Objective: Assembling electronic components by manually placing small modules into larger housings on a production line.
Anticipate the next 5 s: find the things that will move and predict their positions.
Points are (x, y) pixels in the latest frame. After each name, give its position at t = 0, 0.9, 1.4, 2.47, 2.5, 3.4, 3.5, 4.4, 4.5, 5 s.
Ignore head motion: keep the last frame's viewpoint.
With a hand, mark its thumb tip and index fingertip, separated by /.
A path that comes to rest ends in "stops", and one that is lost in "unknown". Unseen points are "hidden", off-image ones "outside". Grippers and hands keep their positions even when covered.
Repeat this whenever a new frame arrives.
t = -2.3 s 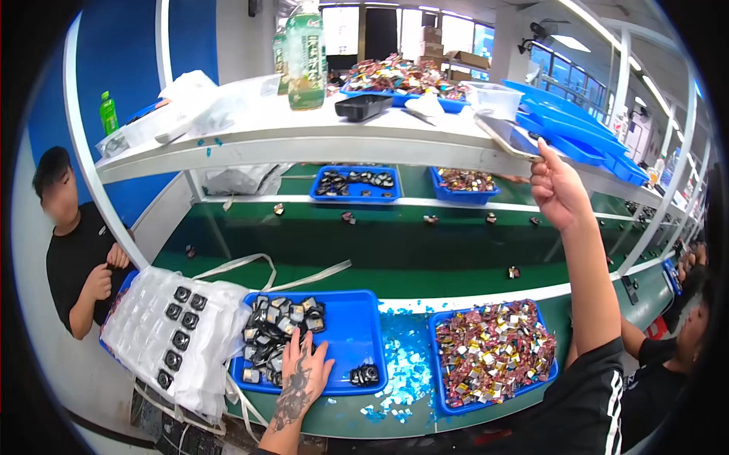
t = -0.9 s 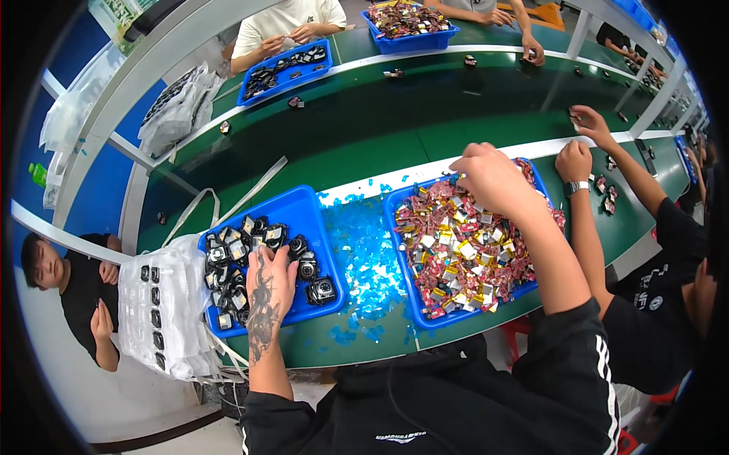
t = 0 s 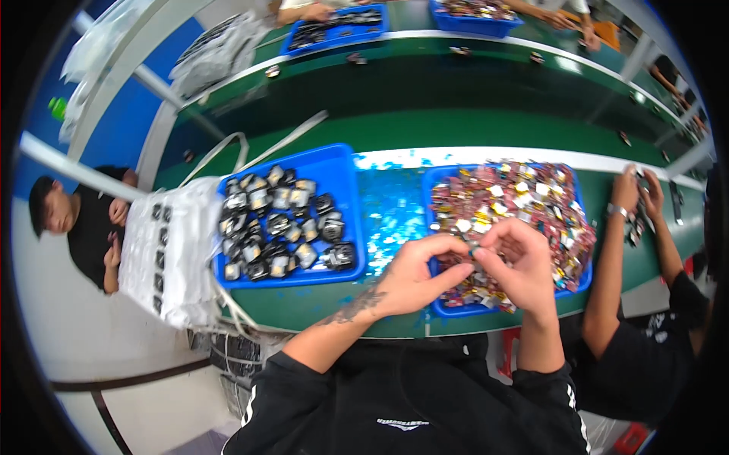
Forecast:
black watch housing: hidden (385, 260) (387, 272) (401, 246) (400, 248) (394, 252) (391, 252) (394, 260) (388, 247) (383, 260)
red circuit board with battery: (473, 249) (406, 254) (406, 282) (406, 274) (405, 279) hidden hidden (402, 285) (402, 272) (411, 280)
left hand: (467, 270)/(471, 256) (401, 254)/(407, 251) (402, 268)/(416, 268) (395, 258)/(405, 235) (395, 261)/(407, 233) (380, 266)/(388, 238) (380, 266)/(388, 238) (381, 274)/(389, 246) (374, 258)/(378, 227) (392, 284)/(397, 262)
right hand: (477, 255)/(486, 246) (424, 251)/(423, 247) (415, 266)/(414, 257) (414, 261)/(415, 252) (416, 260)/(417, 251) (399, 265)/(401, 260) (401, 268)/(401, 261) (404, 263)/(417, 255) (407, 275)/(417, 258) (422, 283)/(418, 268)

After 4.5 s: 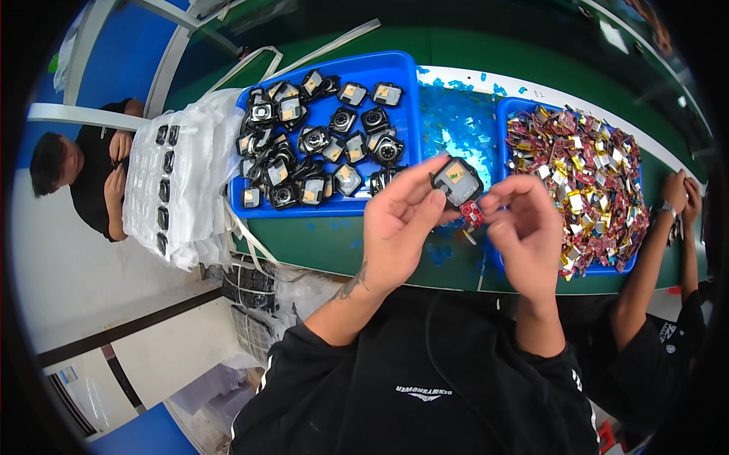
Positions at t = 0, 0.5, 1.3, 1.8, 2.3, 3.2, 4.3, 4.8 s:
black watch housing: (457, 182) (450, 198) (450, 210) (463, 204) (454, 198) (458, 199) (473, 200) (475, 215)
red circuit board with battery: (472, 215) (482, 227) (476, 227) (484, 227) (496, 220) (504, 224) (474, 235) (469, 233)
left hand: (440, 194)/(444, 155) (456, 229)/(468, 203) (456, 226)/(463, 221) (461, 230)/(462, 182) (438, 194)/(455, 175) (445, 197)/(447, 158) (463, 226)/(471, 185) (456, 233)/(468, 195)
right hand: (477, 220)/(492, 201) (495, 233)/(493, 214) (487, 226)/(484, 218) (486, 226)/(501, 197) (501, 222)/(518, 195) (511, 216)/(508, 203) (476, 215)/(482, 210) (469, 224)/(493, 196)

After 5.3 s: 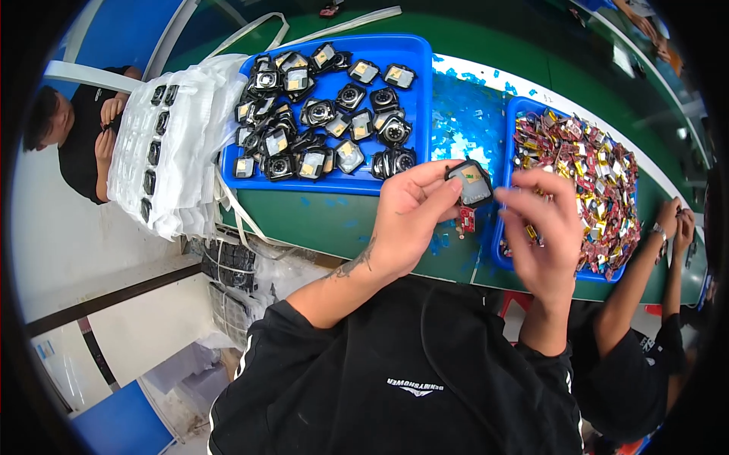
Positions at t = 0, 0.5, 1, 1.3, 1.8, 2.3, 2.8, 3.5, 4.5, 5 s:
black watch housing: (469, 183) (497, 196) (504, 198) (499, 197) (506, 191) (428, 141) (525, 41) (570, 46) stops
red circuit board with battery: (466, 220) (516, 226) (535, 199) (523, 216) (524, 207) (449, 141) (526, 35) (571, 43) stops
black watch housing: (384, 99) (384, 99) (384, 99) (384, 99) (384, 99) (384, 99) (404, 112) (436, 135) (509, 147) (463, 150)
red circuit board with battery: hidden hidden hidden hidden hidden hidden hidden hidden (536, 181) (487, 187)
left hand: (455, 181)/(471, 166) (478, 197)/(482, 154) (479, 213)/(477, 151) (472, 199)/(474, 149) (472, 198)/(475, 158) (474, 197)/(471, 158) (371, 130)/(401, 111) (432, 132)/(436, 113) (528, 193)/(527, 179) (483, 185)/(484, 172)
right hand: (509, 213)/(502, 193) (498, 215)/(506, 213) (502, 211)/(511, 191) (502, 209)/(513, 199) (494, 203)/(506, 198) (488, 190)/(505, 160) (509, 58)/(520, 48) (547, 116)/(549, 110) (544, 181)/(554, 177) (510, 173)/(518, 166)

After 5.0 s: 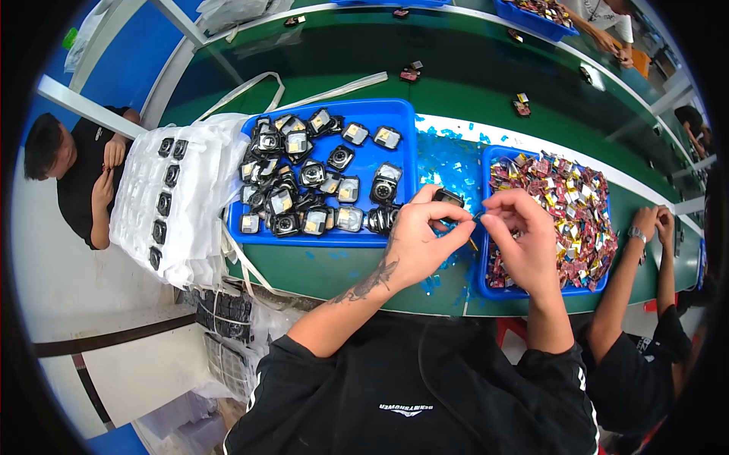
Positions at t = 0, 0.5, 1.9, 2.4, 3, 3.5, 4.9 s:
black watch housing: (448, 201) (430, 194) (464, 210) (464, 216) (462, 223) (458, 213) (453, 235)
red circuit board with battery: (470, 231) (453, 219) (465, 239) (460, 244) (462, 253) (469, 245) (455, 255)
left hand: (467, 229)/(467, 218) (458, 218)/(458, 211) (457, 226)/(464, 198) (454, 236)/(460, 204) (444, 237)/(451, 204) (450, 244)/(470, 225) (453, 252)/(463, 217)
right hand: (489, 216)/(495, 209) (487, 224)/(483, 208) (467, 222)/(471, 217) (465, 231)/(473, 232) (461, 233)/(491, 229) (479, 253)/(483, 238) (471, 243)/(490, 214)

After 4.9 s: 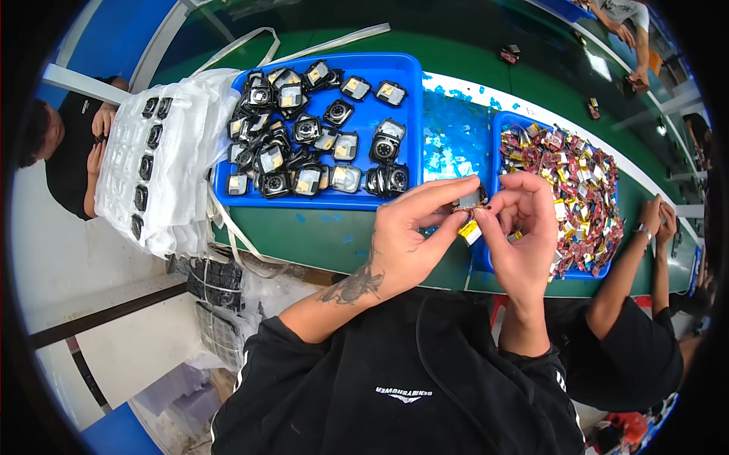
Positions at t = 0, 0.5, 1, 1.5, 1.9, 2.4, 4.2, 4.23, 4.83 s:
black watch housing: (469, 198) (495, 71) (577, 87) stops
red circuit board with battery: (474, 222) (496, 80) (579, 85) stops
black watch housing: (385, 148) (375, 133) (367, 121) (425, 143) (490, 146) (515, 187) (440, 168) (441, 168) (462, 188)
red circuit board with battery: hidden hidden hidden hidden (588, 162) (528, 200) (465, 189) (466, 188) (461, 202)
left hand: (458, 220)/(471, 181) (397, 156)/(385, 123) (378, 129)/(366, 102) (420, 147)/(432, 126) (498, 192)/(516, 168) (511, 219)/(527, 208) (462, 199)/(463, 188) (464, 202)/(465, 191) (458, 199)/(453, 146)
right hand: (478, 212)/(501, 180) (488, 85)/(492, 61) (530, 75)/(530, 67) (561, 137)/(565, 135) (579, 166)/(583, 157) (525, 184)/(521, 171) (569, 216)/(577, 202) (573, 212)/(582, 196) (489, 212)/(490, 197)

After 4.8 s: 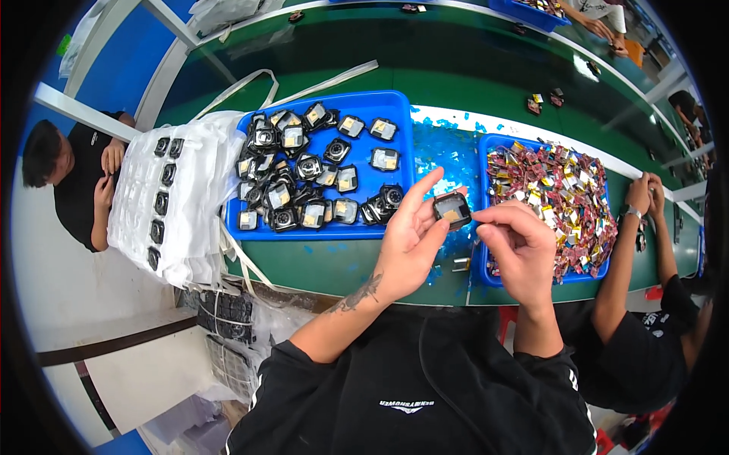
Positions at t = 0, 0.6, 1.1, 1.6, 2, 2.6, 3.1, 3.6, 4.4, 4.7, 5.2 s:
black watch housing: (452, 210) (452, 211) (441, 198) (464, 203) (463, 205) (466, 212) (455, 201) (445, 223) (454, 215) (465, 172) (499, 97)
red circuit board with battery: (455, 223) (450, 238) (451, 225) (468, 228) (467, 228) (464, 228) (462, 228) (456, 248) (451, 238) (455, 187) (494, 95)
left hand: (451, 220)/(443, 173) (450, 211)/(445, 187) (446, 200)/(452, 182) (454, 224)/(461, 190) (454, 225)/(462, 195) (453, 229)/(460, 205) (440, 211)/(446, 182) (447, 246)/(455, 229) (450, 242)/(460, 210) (422, 199)/(426, 158) (387, 176)/(384, 159)
right hand: (481, 229)/(480, 216) (457, 240)/(460, 233) (480, 232)/(483, 222) (474, 219)/(478, 217) (467, 224)/(469, 215) (470, 225)/(478, 228) (475, 239)/(482, 217) (475, 246)/(479, 234) (464, 225)/(483, 189) (473, 178)/(478, 143) (510, 99)/(520, 84)

